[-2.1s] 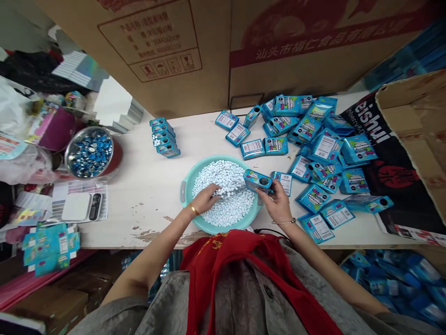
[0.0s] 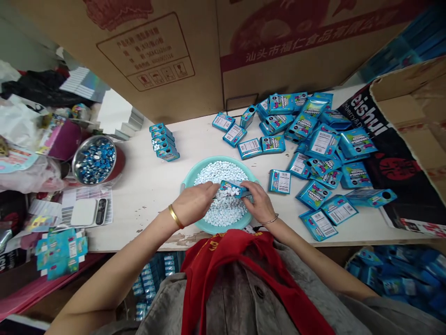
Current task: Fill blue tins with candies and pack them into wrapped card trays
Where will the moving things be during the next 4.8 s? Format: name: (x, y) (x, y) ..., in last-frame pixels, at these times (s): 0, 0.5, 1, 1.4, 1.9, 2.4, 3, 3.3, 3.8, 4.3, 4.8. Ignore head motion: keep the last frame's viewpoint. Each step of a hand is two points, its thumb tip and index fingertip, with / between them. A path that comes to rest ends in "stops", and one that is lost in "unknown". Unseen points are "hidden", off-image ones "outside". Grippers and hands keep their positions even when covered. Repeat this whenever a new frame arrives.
metal scoop: (224, 192) (209, 185) (226, 192) (221, 197) (229, 193) (229, 188) (170, 161) (169, 159) (216, 206) (223, 192) (220, 192)
blue candy tin: (235, 190) (238, 188) (257, 181) (246, 186) (235, 193) (230, 188) (170, 165) (169, 162) stops
blue candy tin: (272, 143) (272, 143) (272, 143) (272, 143) (272, 143) (272, 143) (264, 146) (269, 154) (266, 178) (257, 185) (231, 192)
left hand: (210, 198)/(219, 191) (197, 193)/(202, 190) (224, 199)/(228, 195) (213, 204)/(217, 197) (215, 203)/(221, 200) (220, 195)/(222, 187) (166, 169)/(166, 163) (168, 168)/(164, 160) (213, 210)/(216, 209) (218, 199)/(219, 192) (210, 199)/(214, 193)
right hand: (244, 196)/(239, 185) (247, 195)/(242, 184) (257, 190)/(263, 179) (253, 194)/(251, 183) (243, 200)/(237, 189) (235, 193)/(233, 175) (267, 155)/(265, 139) (266, 166)/(273, 152) (266, 176)/(265, 178) (260, 185)/(265, 176) (240, 199)/(236, 187)

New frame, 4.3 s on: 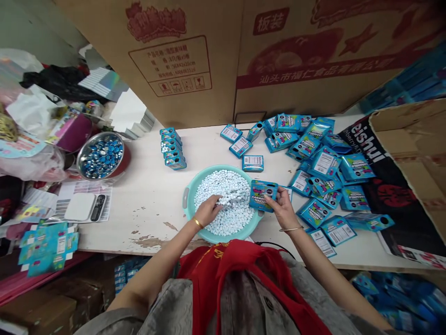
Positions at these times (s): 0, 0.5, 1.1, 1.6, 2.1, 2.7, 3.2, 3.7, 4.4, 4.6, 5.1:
metal scoop: (227, 200) (226, 199) (207, 192) (233, 200) (230, 198) (209, 202) (235, 206) (231, 200) (218, 197) (227, 199) (229, 199)
blue candy tin: (263, 195) (238, 199) (245, 195) (259, 190) (239, 198) (250, 192) (256, 190) (241, 199) (257, 191) (259, 191) (249, 195)
left hand: (222, 206)/(223, 199) (216, 205)/(221, 199) (198, 194)/(202, 194) (223, 206)/(229, 201) (217, 201)/(221, 197) (203, 203)/(205, 204) (229, 211)/(233, 205) (221, 203)/(222, 201) (214, 200)/(217, 200) (225, 204)/(228, 200) (221, 205)/(223, 200)
right hand: (266, 196)/(271, 188) (245, 208)/(242, 196) (252, 204)/(251, 193) (263, 201)/(268, 190) (246, 206)/(243, 195) (256, 201)/(255, 190) (260, 200)/(264, 190) (249, 207)/(245, 196) (261, 201)/(262, 189) (264, 200)/(266, 189) (255, 204)/(254, 192)

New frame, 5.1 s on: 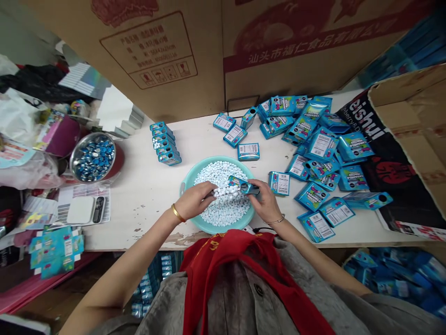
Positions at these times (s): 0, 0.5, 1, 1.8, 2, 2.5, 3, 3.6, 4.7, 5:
metal scoop: (223, 192) (226, 188) (225, 192) (220, 193) (220, 192) (223, 184) (166, 161) (184, 175) (223, 193) (227, 193)
blue candy tin: (243, 186) (235, 190) (224, 199) (244, 182) (234, 187) (223, 190) (170, 164) stops
blue candy tin: (279, 183) (279, 183) (279, 183) (279, 183) (279, 183) (279, 183) (273, 182) (279, 166) (263, 189) (261, 186)
left hand: (215, 198)/(218, 193) (215, 193)/(215, 193) (220, 205)/(220, 194) (213, 201)/(215, 195) (214, 200)/(214, 194) (218, 200)/(220, 180) (166, 170)/(162, 164) (180, 185)/(180, 180) (225, 201)/(226, 197) (223, 200)/(223, 194)
right hand: (251, 194)/(249, 182) (241, 197)/(238, 186) (230, 203)/(228, 193) (248, 191)/(251, 180) (242, 194)/(239, 183) (227, 196)/(225, 184) (261, 179)/(283, 172) (283, 164)/(287, 152) (264, 197)/(266, 188) (260, 196)/(267, 186)

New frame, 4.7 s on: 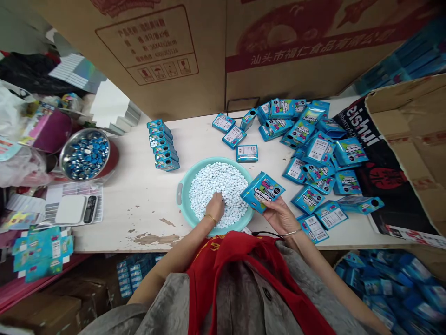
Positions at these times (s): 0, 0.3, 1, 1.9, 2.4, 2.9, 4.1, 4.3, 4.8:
metal scoop: (221, 195) (225, 195) (230, 194) (225, 189) (222, 198) (232, 196) (226, 198) (228, 197) (201, 192)
blue candy tin: (262, 193) (260, 189) (238, 194) (256, 183) (242, 189) (236, 194) (237, 191) (234, 194) (241, 188)
left hand: (222, 203)/(223, 199) (220, 202)/(220, 196) (214, 199)/(221, 195) (219, 198)/(226, 192) (212, 203)/(216, 197) (220, 202)/(226, 196) (211, 205)/(217, 200) (212, 202)/(219, 197) (191, 196)/(195, 195)
right hand: (263, 201)/(265, 192) (259, 200)/(266, 190) (244, 204)/(240, 191) (257, 194)/(262, 184) (250, 200)/(247, 188) (243, 203)/(239, 190) (246, 202)/(242, 189) (242, 203)/(237, 191) (249, 198)/(247, 185)

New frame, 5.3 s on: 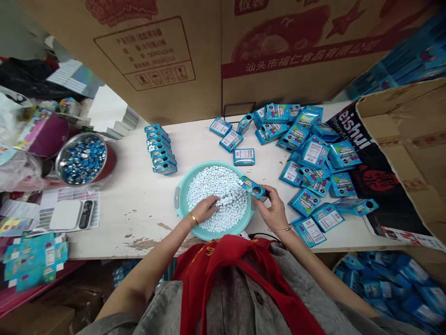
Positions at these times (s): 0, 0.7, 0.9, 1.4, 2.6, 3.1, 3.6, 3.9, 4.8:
metal scoop: (226, 199) (229, 199) (222, 201) (200, 177) (185, 183) (205, 198) (217, 193) (216, 194) (222, 201)
blue candy tin: (252, 188) (229, 197) (230, 199) (198, 182) (167, 176) stops
blue candy tin: (244, 156) (244, 156) (244, 156) (244, 156) (245, 182) (250, 244) (254, 238) (250, 193) (227, 199)
left hand: (218, 207)/(221, 201) (214, 206)/(218, 207) (208, 210)/(211, 211) (188, 188)/(192, 179) (178, 193)/(180, 187) (198, 206)/(202, 205) (219, 198)/(220, 192) (216, 198)/(217, 192) (209, 204)/(213, 204)
right hand: (257, 199)/(259, 188) (238, 206)/(232, 193) (239, 206)/(235, 194) (237, 172)/(244, 161) (243, 201)/(243, 165) (262, 227)/(235, 211) (268, 240)/(229, 228) (249, 201)/(253, 190) (236, 206)/(231, 196)

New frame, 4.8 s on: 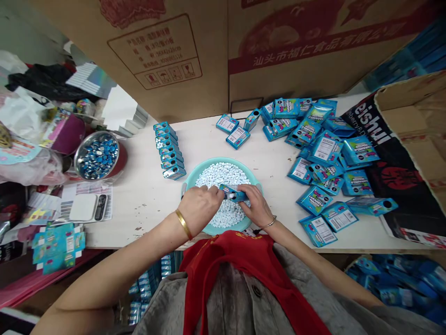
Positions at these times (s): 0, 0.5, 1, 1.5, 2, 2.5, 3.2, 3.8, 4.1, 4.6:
metal scoop: (228, 195) (224, 193) (222, 196) (231, 198) (214, 183) (229, 197) (235, 193) (228, 192) (230, 197) (229, 196)
blue candy tin: (233, 194) (246, 184) (246, 187) (235, 196) (251, 187) (257, 186) (239, 193) (250, 185) (253, 186) (234, 195)
left hand: (215, 197)/(219, 197) (218, 199)/(222, 197) (214, 202)/(218, 196) (219, 202)/(220, 202) (207, 187)/(212, 186) (221, 204)/(224, 197) (220, 199)/(227, 191) (224, 199)/(228, 195) (220, 202)/(223, 196) (214, 201)/(218, 203)
right hand: (242, 201)/(237, 190) (251, 193)/(250, 182) (254, 196)/(251, 185) (242, 202)/(236, 193) (258, 195)/(257, 184) (261, 195)/(262, 184) (246, 200)/(239, 190) (256, 194)/(254, 182) (258, 194)/(257, 183) (244, 202)/(238, 191)

